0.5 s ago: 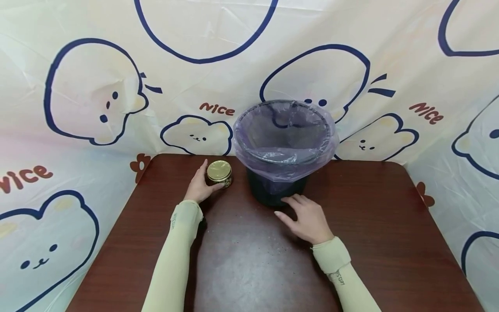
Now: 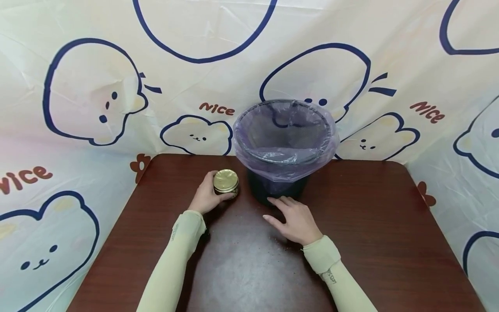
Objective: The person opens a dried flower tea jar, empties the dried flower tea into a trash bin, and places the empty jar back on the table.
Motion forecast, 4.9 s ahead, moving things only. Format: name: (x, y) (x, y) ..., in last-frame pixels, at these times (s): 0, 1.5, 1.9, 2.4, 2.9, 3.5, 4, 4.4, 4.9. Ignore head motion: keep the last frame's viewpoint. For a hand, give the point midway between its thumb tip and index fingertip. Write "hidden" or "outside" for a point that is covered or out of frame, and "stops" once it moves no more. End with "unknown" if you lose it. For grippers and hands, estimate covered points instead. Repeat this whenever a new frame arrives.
clear plastic jar: (226, 186) (273, 221) stops
gold metal jar lid: (225, 180) (273, 215) (274, 217) stops
left hand: (221, 183) (270, 220) stops
right hand: (261, 209) (270, 217) (264, 218) stops

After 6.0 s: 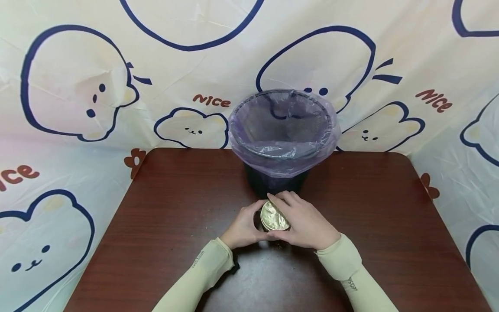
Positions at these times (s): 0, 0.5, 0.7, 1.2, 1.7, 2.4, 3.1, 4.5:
gold metal jar lid: (276, 215) (277, 215) (277, 216) (278, 217) (278, 216) (281, 216) (295, 209) (331, 189)
right hand: (263, 214) (264, 214) (264, 214) (266, 216) (267, 215) (269, 216) (280, 210) (331, 192)

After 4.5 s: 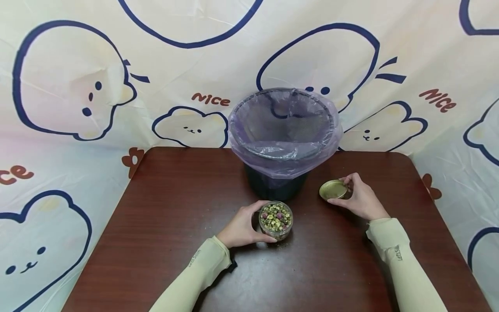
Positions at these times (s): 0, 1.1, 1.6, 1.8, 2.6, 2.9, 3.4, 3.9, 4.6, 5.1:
clear plastic jar: (275, 222) (275, 220) (267, 213) (255, 203) (216, 150) (219, 122) (243, 104) (256, 110) (255, 113) (253, 115)
dried flower tea buds: (275, 219) (275, 217) (267, 209) (255, 200) (216, 148) (219, 120) (243, 104) (256, 110) (255, 114) (254, 116)
left hand: (271, 222) (270, 220) (263, 213) (251, 203) (211, 147) (216, 117) (239, 101) (255, 107) (254, 113) (254, 116)
right hand: (332, 192) (333, 189) (336, 157) (334, 136) (308, 142) stops

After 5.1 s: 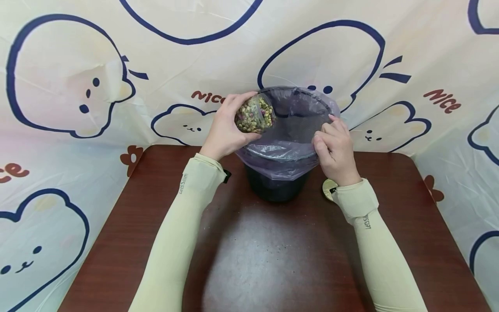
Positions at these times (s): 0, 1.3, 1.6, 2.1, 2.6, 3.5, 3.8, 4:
dried flower tea buds: (255, 115) (257, 118) (256, 119) (256, 120) (256, 121) (260, 124) stops

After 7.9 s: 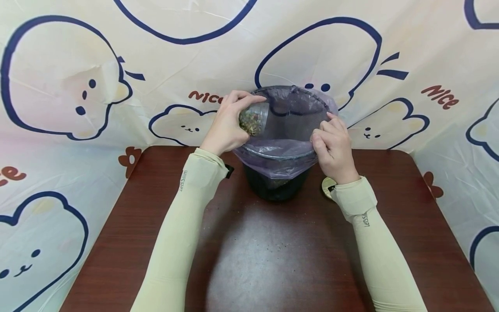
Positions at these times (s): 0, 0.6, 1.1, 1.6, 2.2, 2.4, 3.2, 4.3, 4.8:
dried flower tea buds: (249, 122) (249, 123) (249, 122) (250, 122) (249, 123) (251, 125) (254, 131) (277, 185) (277, 185)

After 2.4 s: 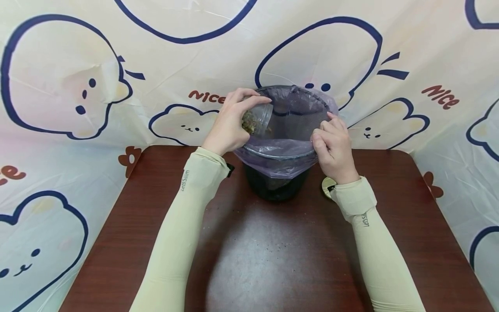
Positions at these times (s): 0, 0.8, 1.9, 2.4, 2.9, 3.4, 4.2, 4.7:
dried flower tea buds: (251, 125) (254, 130) (277, 185) stops

